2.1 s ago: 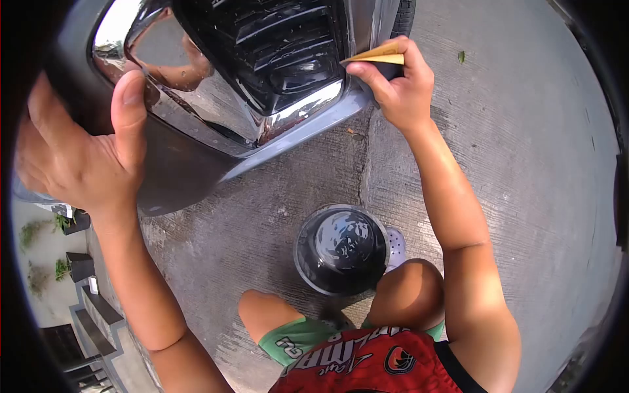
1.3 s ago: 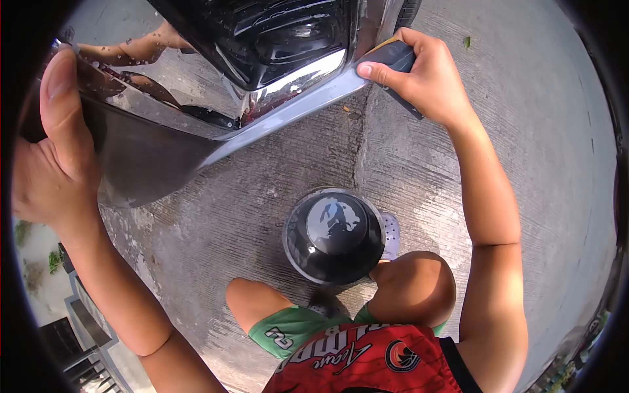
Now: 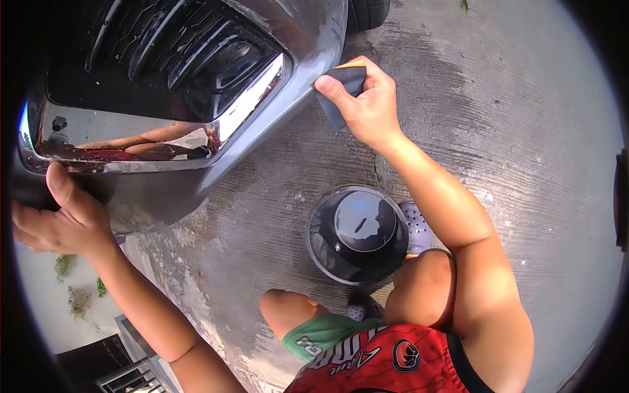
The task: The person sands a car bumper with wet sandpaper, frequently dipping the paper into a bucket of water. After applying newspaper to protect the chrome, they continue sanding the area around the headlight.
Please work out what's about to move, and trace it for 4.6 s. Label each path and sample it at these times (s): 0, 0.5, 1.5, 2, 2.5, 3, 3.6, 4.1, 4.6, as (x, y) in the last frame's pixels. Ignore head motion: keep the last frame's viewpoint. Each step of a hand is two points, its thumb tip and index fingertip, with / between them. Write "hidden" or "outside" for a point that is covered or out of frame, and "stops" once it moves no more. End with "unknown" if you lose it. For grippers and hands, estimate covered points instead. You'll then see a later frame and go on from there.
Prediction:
folded gray and yellow sandpaper: (341, 88) (364, 80) (362, 205) (373, 206) (357, 223) (248, 162) (321, 100) (224, 179) (336, 76)
right hand: (312, 89)/(327, 82) (372, 68)/(371, 71) (368, 222)/(355, 196) (369, 230)/(366, 217) (354, 230)/(361, 214) (224, 186)/(269, 147) (285, 126)/(337, 91) (207, 184)/(249, 151) (299, 107)/(351, 69)

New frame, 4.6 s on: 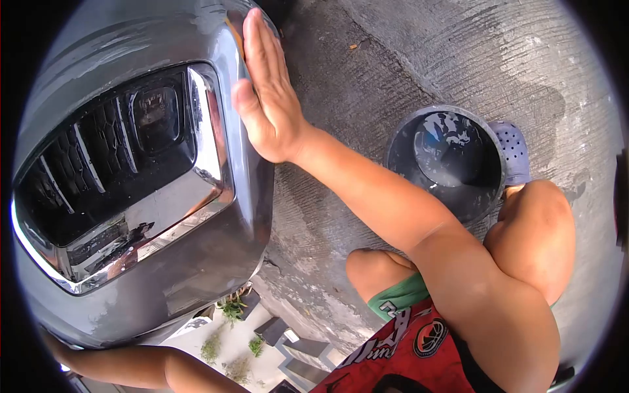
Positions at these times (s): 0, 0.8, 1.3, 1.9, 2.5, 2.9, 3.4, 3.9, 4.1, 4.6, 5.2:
folded gray and yellow sandpaper: (239, 37) (233, 8) outside outside outside outside outside outside outside (391, 3) (415, 60)
right hand: (233, 92)/(253, 19) (234, 44)/outside (217, 12)/outside (234, 4)/outside (243, 5)/outside outside outside (231, 26)/outside outside outside (421, 61)/(391, 40)

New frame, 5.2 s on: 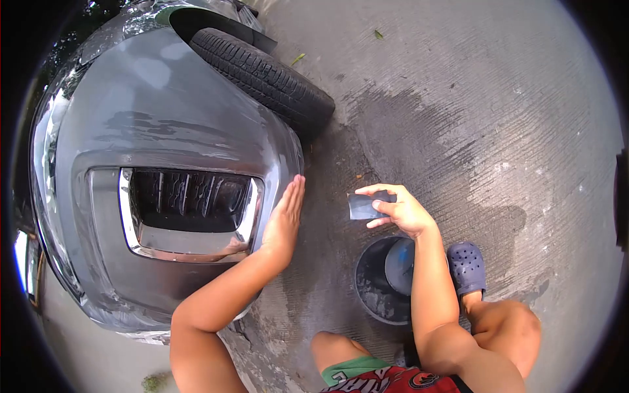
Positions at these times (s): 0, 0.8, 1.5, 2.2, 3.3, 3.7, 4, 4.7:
folded gray and yellow sandpaper: (370, 205) (412, 185) (365, 171) (289, 146) (249, 118) (246, 139) (202, 152) (178, 119)
left hand: (293, 218)/(302, 187) (374, 235)/(362, 254) (298, 198)/(304, 167) (258, 189)/(258, 149) (97, 270)/(72, 247) (106, 275)/(88, 240) (112, 272)/(93, 243) unknown
right hand: (373, 206)/(359, 192) (415, 183)/(409, 166) (380, 160)/(361, 158) (288, 155)/(290, 135) (247, 137)/(259, 114) (241, 165)/(257, 132) (201, 185)/(213, 140) (165, 155)/(189, 114)

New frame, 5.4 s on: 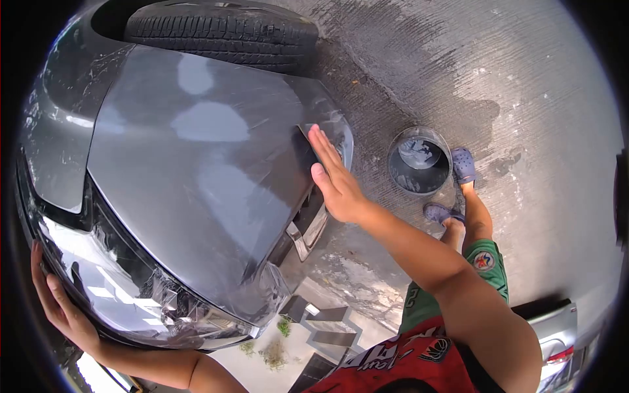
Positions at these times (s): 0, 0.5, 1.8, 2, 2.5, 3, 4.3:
folded gray and yellow sandpaper: (309, 143) (422, 161) (191, 247) (97, 168) (190, 275) (246, 304) (234, 321)
left hand: (46, 278)/(37, 246) (65, 208)/(56, 200) (33, 237)/(29, 217) (41, 232)/(31, 213) (40, 239)/(35, 217) (64, 323)/(50, 289) (92, 334)/(54, 288)
right hand: (315, 167)/(315, 131) (424, 161)/(426, 154) (213, 282)/(180, 229) (120, 210)/(105, 148) (203, 303)/(171, 239) (253, 327)/(243, 300) (217, 323)/(212, 298)

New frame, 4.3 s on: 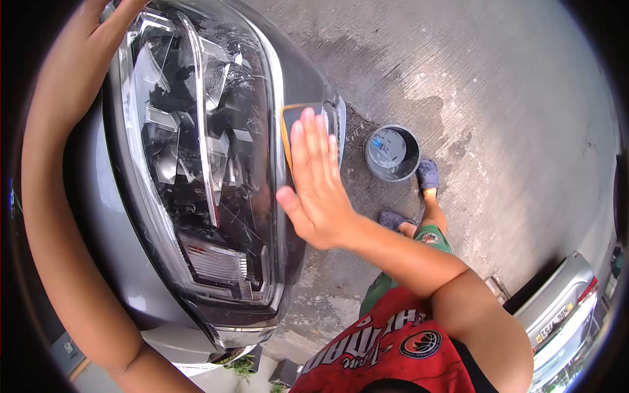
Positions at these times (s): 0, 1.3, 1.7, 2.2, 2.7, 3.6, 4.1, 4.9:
folded gray and yellow sandpaper: (297, 133) (349, 73) (330, 79) (379, 85) (346, 89) (395, 117) (329, 83) (298, 45)
left hand: outside (307, 93)/(314, 39) outside (237, 2)/outside (233, 4)/outside (335, 127)/(341, 93) (275, 39)/outside outside
right hand: (276, 125)/(299, 61) (354, 84)/(338, 65) (339, 100)/(330, 73) (393, 78)/(373, 73) (329, 93)/(340, 83) (398, 116)/(395, 116) (331, 101)/(330, 70) (312, 60)/(296, 41)

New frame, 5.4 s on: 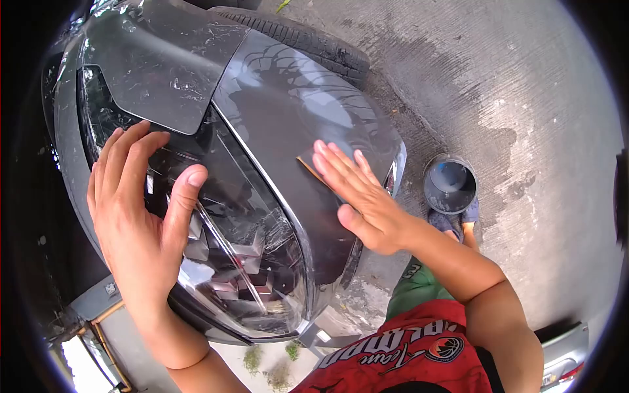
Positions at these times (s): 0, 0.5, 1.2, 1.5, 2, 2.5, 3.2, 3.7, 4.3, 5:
folded gray and yellow sandpaper: (314, 171) (242, 98) (240, 123) (226, 98) (228, 97) (227, 87) (229, 88) (265, 137) (291, 178) (235, 62)
left hand: (191, 165)/(153, 139) (179, 156)/(157, 143) (181, 161)/(157, 148) (173, 160)/(152, 149) (189, 171)/(159, 151) (195, 173)/(162, 152) (198, 172)/(162, 150) (183, 160)/(160, 144) (196, 165)/(170, 146) (207, 172)/(175, 150)
right hand: (339, 210)/(322, 156) (271, 146)/(251, 97) (261, 153)/(245, 104) (248, 134)/(231, 93) (246, 119)/(228, 84) (268, 111)/(226, 83) (274, 124)/(243, 92) (298, 183)/(266, 130) (293, 217)/(268, 153) (237, 97)/(239, 59)

